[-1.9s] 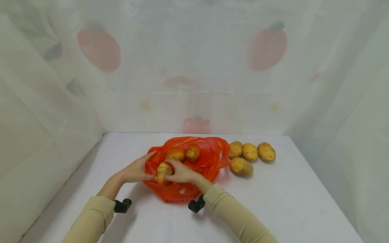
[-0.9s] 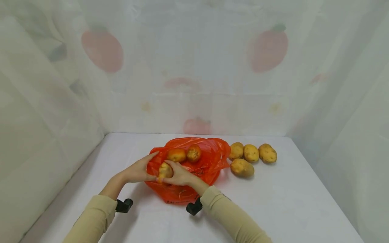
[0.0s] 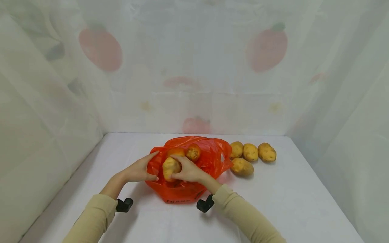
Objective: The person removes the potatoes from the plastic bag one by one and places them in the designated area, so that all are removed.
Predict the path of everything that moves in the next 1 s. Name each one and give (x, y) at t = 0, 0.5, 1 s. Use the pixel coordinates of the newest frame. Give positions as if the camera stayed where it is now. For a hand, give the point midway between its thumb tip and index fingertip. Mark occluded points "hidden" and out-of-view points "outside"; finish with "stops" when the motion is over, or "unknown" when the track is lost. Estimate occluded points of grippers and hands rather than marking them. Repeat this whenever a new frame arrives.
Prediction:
large yellow potato: (171, 169) (177, 168) (182, 164)
right hand: (165, 167) (170, 166) (176, 163)

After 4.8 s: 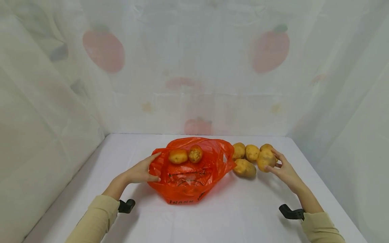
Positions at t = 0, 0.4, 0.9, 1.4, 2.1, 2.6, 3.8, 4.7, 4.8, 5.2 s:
large yellow potato: (267, 160) (267, 164) (265, 168) stops
right hand: (266, 158) (266, 162) (263, 165) (263, 166) (262, 165) (264, 165) (253, 154) (232, 149) (230, 149) (222, 148)

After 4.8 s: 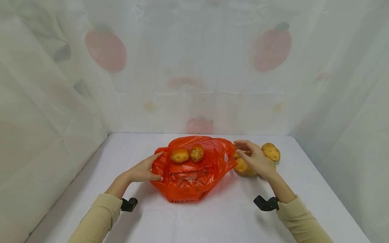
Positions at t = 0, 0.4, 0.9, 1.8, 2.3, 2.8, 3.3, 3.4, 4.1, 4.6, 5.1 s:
right hand: (231, 148) (223, 147) (211, 143) (196, 144) (195, 145) (197, 145) (196, 145) (196, 146) (192, 151) stops

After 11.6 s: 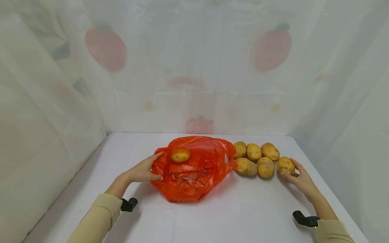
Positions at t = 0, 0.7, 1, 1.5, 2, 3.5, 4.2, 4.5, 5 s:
right hand: (284, 167) (285, 166) (284, 165) (284, 164) (284, 164) (274, 151) (252, 146) (240, 147) (221, 149)

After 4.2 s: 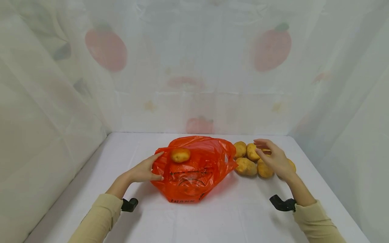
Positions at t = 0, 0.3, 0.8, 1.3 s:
right hand: (252, 146) (240, 147) (221, 149) (207, 145)

